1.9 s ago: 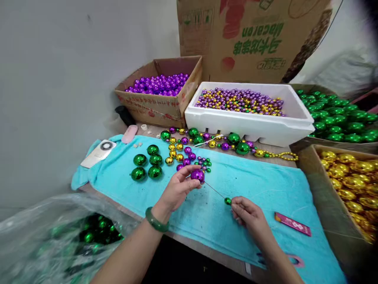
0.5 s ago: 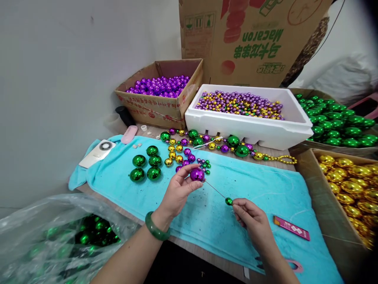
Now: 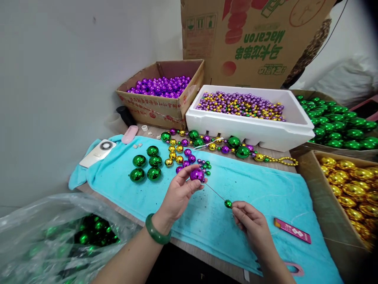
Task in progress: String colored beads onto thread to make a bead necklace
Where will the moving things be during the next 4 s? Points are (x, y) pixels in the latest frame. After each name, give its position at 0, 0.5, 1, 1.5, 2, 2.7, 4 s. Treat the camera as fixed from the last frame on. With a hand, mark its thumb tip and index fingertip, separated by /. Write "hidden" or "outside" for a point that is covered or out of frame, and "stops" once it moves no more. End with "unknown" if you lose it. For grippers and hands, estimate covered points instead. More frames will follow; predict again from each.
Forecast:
medium purple bead: (197, 176) (203, 182) (203, 180) (196, 178) (197, 177) (198, 177) (191, 174)
left hand: (200, 181)/(199, 166) (209, 191)/(205, 172) (209, 189)/(204, 170) (204, 181)/(196, 171) (203, 180)/(200, 167) (208, 181)/(203, 171) (197, 173)/(192, 170)

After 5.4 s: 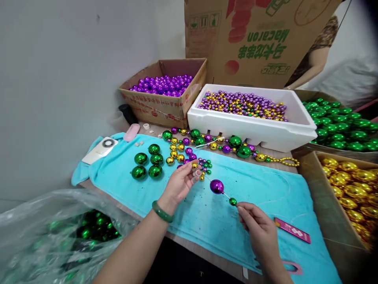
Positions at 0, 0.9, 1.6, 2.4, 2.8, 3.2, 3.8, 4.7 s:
long needle with thread: (224, 195) (224, 195) (218, 192) (219, 197) (219, 198) (220, 200) (219, 199) (215, 193)
small green bead: (233, 202) (232, 202) (224, 200) (229, 204) stops
medium purple bead: (217, 187) (216, 187) (211, 183) (221, 195) (218, 198) (220, 198) (219, 198) (222, 199)
small gold bead: (194, 166) (193, 165) (204, 175) (213, 188) (210, 190) (211, 190) (209, 190) (217, 193)
large green bead: (155, 171) (155, 171) (155, 171) (154, 171) (163, 173) (178, 170) (182, 173) (205, 188)
left hand: (194, 165)/(198, 161) (191, 166)/(191, 163) (207, 179)/(200, 166) (157, 171)/(152, 166) (171, 176)/(163, 165) (172, 167)/(181, 167) (177, 170)/(183, 170) (203, 192)/(205, 174)
right hand: (239, 208)/(236, 207) (238, 208)/(236, 208) (227, 204)/(228, 207) (230, 209)/(231, 212) (233, 211)/(234, 216) (234, 211)/(234, 216) (233, 210)/(233, 215) (230, 209)/(229, 208)

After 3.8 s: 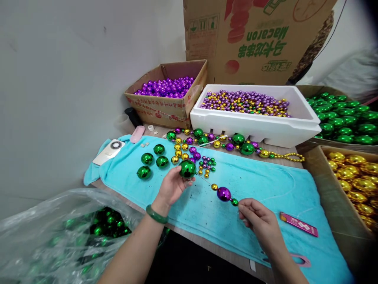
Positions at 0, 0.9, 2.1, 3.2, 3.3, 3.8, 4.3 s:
long needle with thread: (224, 194) (219, 189) (211, 187) (195, 183) (196, 186) (196, 176) (167, 206)
small green bead: (234, 202) (234, 202) (231, 195) (263, 206) stops
medium purple bead: (223, 194) (227, 195) (222, 190) (253, 197) stops
small gold bead: (214, 187) (221, 190) (216, 187) (243, 190) stops
large green bead: (187, 170) (210, 181) (205, 184) (221, 194) (230, 193) (232, 191) (235, 189)
left hand: (182, 167)/(188, 167) (208, 185)/(209, 169) (198, 178)/(198, 179) (178, 170)/(177, 173) (184, 171)/(182, 174) (181, 161)/(181, 160) (235, 192)/(235, 183)
right hand: (237, 203)/(238, 209) (234, 203)/(234, 203) (237, 188)/(234, 184) (213, 195)/(210, 182) (208, 193)/(204, 187) (219, 191)/(215, 193) (186, 214)/(177, 209)

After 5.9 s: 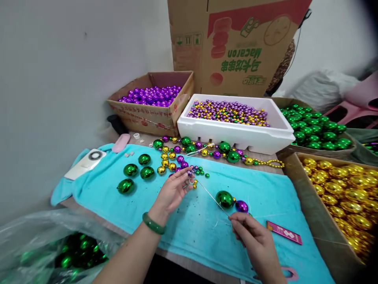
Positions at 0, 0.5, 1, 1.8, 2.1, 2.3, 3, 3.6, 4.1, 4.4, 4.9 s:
long needle with thread: (213, 198) (212, 201) (213, 201) (209, 206) (209, 198) (209, 200) (207, 200) (205, 201) (206, 200) (207, 204) (207, 204)
small purple bead: (190, 174) (186, 174) (185, 175) (191, 189) (222, 215) (221, 214) (220, 215) stops
medium gold bead: (161, 170) (161, 170) (161, 170) (161, 170) (165, 171) (167, 171) (178, 173) (181, 179) (186, 184) (188, 188) (190, 190)
left hand: (189, 175)/(191, 168) (184, 176)/(187, 168) (184, 176)/(187, 170) (187, 182)/(191, 180) (165, 170)/(163, 165) (165, 171)/(162, 167) (174, 171)/(178, 171) (181, 181)/(180, 171) (189, 191)/(185, 176) (192, 199)/(189, 181) (194, 200)/(190, 181)
right hand: (233, 220)/(230, 220) (230, 221)/(228, 221) (231, 222)/(230, 223) (225, 221)/(225, 223) (224, 218)/(225, 221) (224, 217)/(224, 221) (224, 221)/(223, 222) (222, 221)/(222, 222) (219, 216)/(220, 219) stops

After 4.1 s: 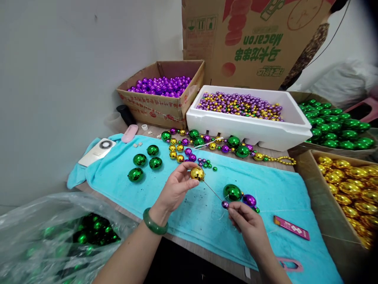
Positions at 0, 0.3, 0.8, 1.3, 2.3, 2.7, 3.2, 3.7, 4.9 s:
long needle with thread: (214, 192) (215, 195) (215, 196) (215, 196) (216, 197) (223, 182) (229, 178) (217, 185) (216, 193)
small purple bead: (225, 204) (226, 206) (225, 207) (225, 206) (221, 204) (233, 200) (241, 200) (232, 204) (223, 204)
medium gold bead: (197, 174) (200, 178) (202, 180) (201, 180) (212, 190) (227, 190) (235, 189) (223, 193) (216, 194)
small green bead: hidden hidden hidden hidden hidden hidden hidden (196, 161) (210, 186)
left hand: (200, 182)/(196, 167) (204, 189)/(201, 171) (206, 190)/(201, 172) (206, 189)/(202, 173) (216, 191)/(211, 178) (209, 176)/(213, 174) (216, 162)/(218, 161) (194, 159)/(199, 158) (187, 172)/(183, 167)
right hand: (228, 208)/(227, 210) (228, 208)/(228, 210) (227, 209)/(226, 211) (227, 210)/(227, 211) (224, 208)/(223, 209) (236, 205)/(234, 207) (244, 206)/(242, 207) (236, 210)/(233, 211) (226, 208)/(225, 209)

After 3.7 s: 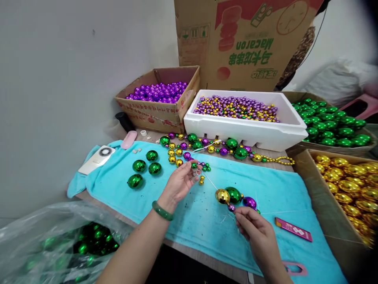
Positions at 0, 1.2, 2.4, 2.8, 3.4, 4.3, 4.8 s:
long needle with thread: (216, 189) (215, 197) (206, 191) (212, 196) (210, 196) stops
small purple bead: (232, 207) (223, 207) (223, 210) (224, 211) (223, 213) stops
medium gold bead: (223, 196) (216, 198) (216, 202) (219, 205) (217, 207) stops
small green bead: (194, 166) (210, 190) (210, 195) (215, 199) (213, 201) stops
medium purple bead: hidden (179, 174) (195, 183) (200, 190) (197, 189) stops
left hand: (192, 164)/(197, 162) (186, 176)/(182, 172) (200, 187)/(195, 171) (206, 198)/(202, 181) (200, 196)/(198, 179) (201, 194)/(198, 178) (197, 192)/(195, 178)
right hand: (235, 214)/(233, 214) (225, 212)/(225, 213) (224, 212)/(224, 214) (224, 213)/(223, 212) (222, 215)/(222, 216) stops

